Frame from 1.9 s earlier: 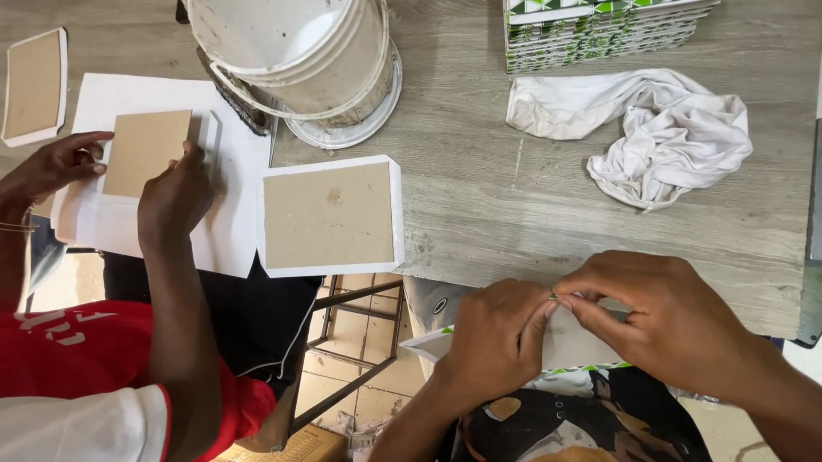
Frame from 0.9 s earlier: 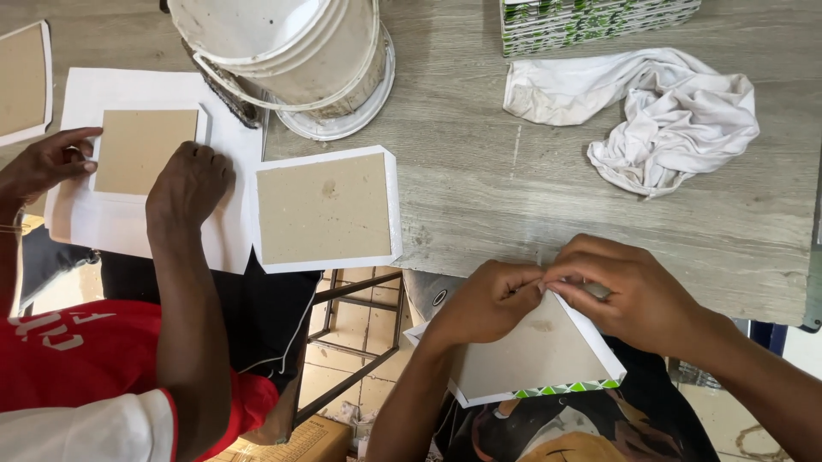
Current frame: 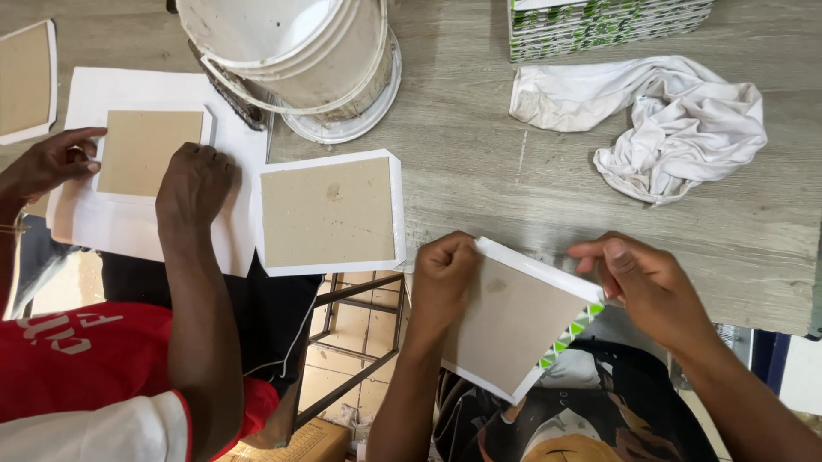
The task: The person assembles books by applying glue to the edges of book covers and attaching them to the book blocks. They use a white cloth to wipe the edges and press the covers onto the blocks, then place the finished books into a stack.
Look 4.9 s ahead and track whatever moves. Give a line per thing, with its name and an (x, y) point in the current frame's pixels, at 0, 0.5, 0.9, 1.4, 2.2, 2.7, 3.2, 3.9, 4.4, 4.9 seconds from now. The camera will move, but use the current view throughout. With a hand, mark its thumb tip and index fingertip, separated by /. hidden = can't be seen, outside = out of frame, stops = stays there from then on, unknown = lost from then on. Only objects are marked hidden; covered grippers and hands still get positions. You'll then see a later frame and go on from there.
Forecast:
book cover with green patterned edges: (514, 318) (530, 335) (527, 235) (527, 246) (511, 264) (506, 261) (507, 263) (506, 271) stops
white cloth: (665, 121) (665, 121) (665, 121) (665, 121) (639, 138) (643, 138) (622, 126) (651, 156) stops
left hand: (468, 251)/(461, 271) (487, 272)/(462, 294) (512, 189)/(505, 152) (539, 210)/(565, 164) (511, 222)/(524, 181) (497, 206)/(513, 194) (497, 221)/(504, 228) (445, 272)/(456, 249) (396, 295)/(394, 285) (398, 288)/(415, 290)
right hand: (609, 247)/(570, 256) (599, 274)/(591, 292) (590, 159)/(578, 161) (566, 203)/(580, 177) (572, 228)/(561, 230) (576, 230)/(567, 231) (564, 226)/(562, 231) outside outside/(820, 317) outside

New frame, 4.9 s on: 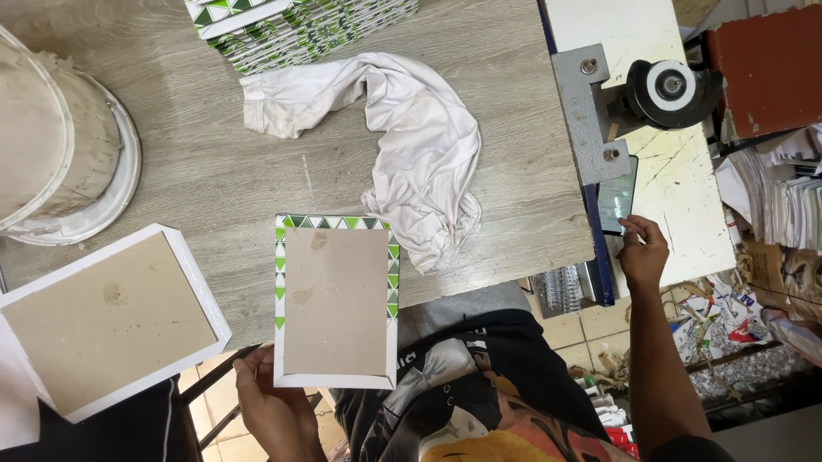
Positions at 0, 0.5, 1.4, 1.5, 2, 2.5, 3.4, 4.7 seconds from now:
book cover with green patterned edges: (337, 302) (337, 301) (385, 391) (384, 391) (422, 376) (343, 382) (372, 389) (400, 349)
left hand: (237, 364)/(260, 355) (260, 351)/(274, 350) (348, 405)/(357, 378) (331, 421)/(356, 369) (348, 401)/(369, 405) (266, 419)/(297, 396) (351, 385)/(379, 382) (337, 383)/(361, 378)
right hand: (631, 231)/(627, 219) (658, 233)/(655, 220) (380, 372)/(383, 379) (373, 369)/(384, 366) (350, 426)/(389, 384) (382, 352)/(361, 356) (358, 395)/(400, 383) (412, 315)/(438, 315)

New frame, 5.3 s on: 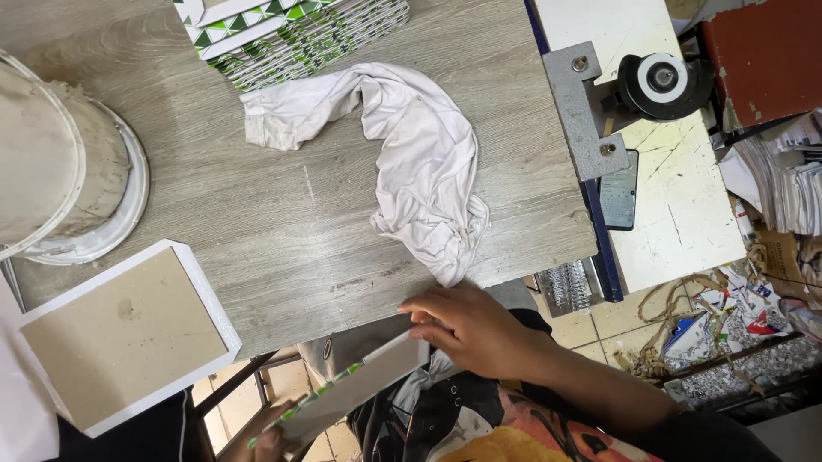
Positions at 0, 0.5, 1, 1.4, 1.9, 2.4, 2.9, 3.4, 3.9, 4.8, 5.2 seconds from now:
book cover with green patterned edges: (353, 388) (397, 396) (384, 382) (371, 429) (366, 408) (376, 418) (400, 372) (380, 391) (333, 339) (316, 327) (330, 282)
left hand: (282, 433)/(305, 399) (398, 384)/(382, 404) (331, 379)/(358, 365) (374, 422)/(388, 394) (377, 397)/(400, 396) (382, 395)/(405, 401) (359, 388)/(378, 388) (300, 388)/(315, 404) (236, 379)/(260, 337) (273, 221)/(267, 260) (350, 194)/(311, 189)
right hand: (411, 336)/(401, 322) (367, 413)/(405, 384) (420, 343)/(429, 349) (387, 416)/(400, 390) (379, 400)/(409, 385) (365, 395)/(406, 384) (434, 325)/(449, 332) (433, 320)/(439, 326) (440, 315)/(423, 311) (393, 386)/(390, 361) (421, 257)/(405, 241)

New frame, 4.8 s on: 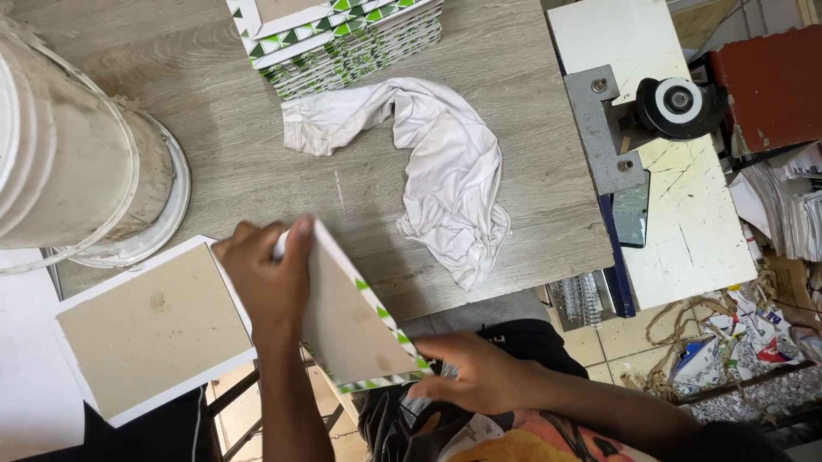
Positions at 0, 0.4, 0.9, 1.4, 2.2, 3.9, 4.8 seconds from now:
book cover with green patterned edges: (349, 321) (354, 284) (349, 276) (338, 258) (333, 257) outside outside
book cover with white paper flaps: (155, 330) (155, 330) (155, 330) (155, 330) (155, 330) (185, 322) (367, 330)
white cloth: (444, 164) (443, 153) (471, 135) (485, 144) (412, 97) (452, 116) (452, 116)
left hand: (307, 222)/(299, 259) (378, 200)/(340, 194) (386, 230)/(338, 190) (435, 329)/(372, 260) (431, 321)/(388, 271) outside (350, 291)/(360, 290)
right hand: (417, 385)/(412, 362) (443, 262)/(428, 247) (476, 236)/(474, 218) (496, 247)/(498, 226) (391, 156)/(388, 160) (349, 94)/(342, 49) (421, 285)/(405, 256)

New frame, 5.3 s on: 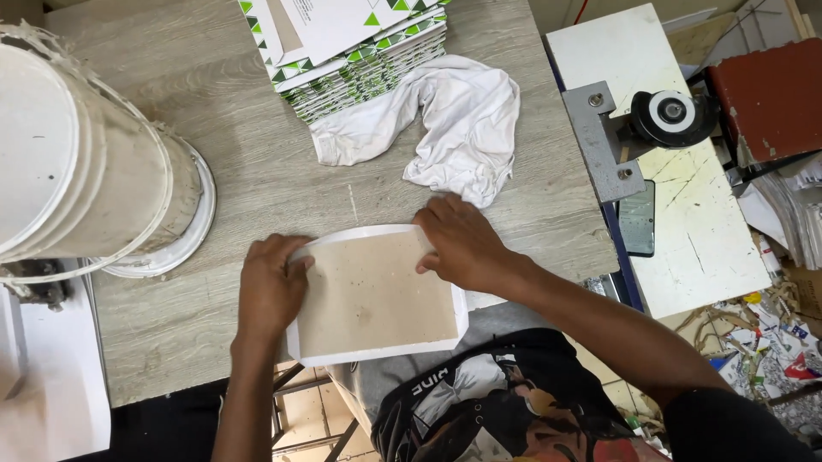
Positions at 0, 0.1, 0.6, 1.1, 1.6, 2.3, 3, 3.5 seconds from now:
book cover with white paper flaps: (375, 293) (378, 294) (373, 303) (368, 310) (364, 318) (331, 319) (313, 310) (314, 314)
left hand: (306, 260)/(313, 245) (306, 255)/(315, 240) (388, 283)/(410, 244) (381, 287)/(412, 261) (380, 295)/(409, 273) (345, 292)/(360, 261) (318, 285)/(336, 253) (343, 294)/(346, 258)
right hand: (420, 266)/(418, 226) (421, 263)/(419, 228) (430, 269)/(427, 249) (703, 213)/(677, 218) (663, 236)/(652, 234) (657, 235)/(648, 232) (642, 223)/(633, 217) (651, 226)/(641, 222)

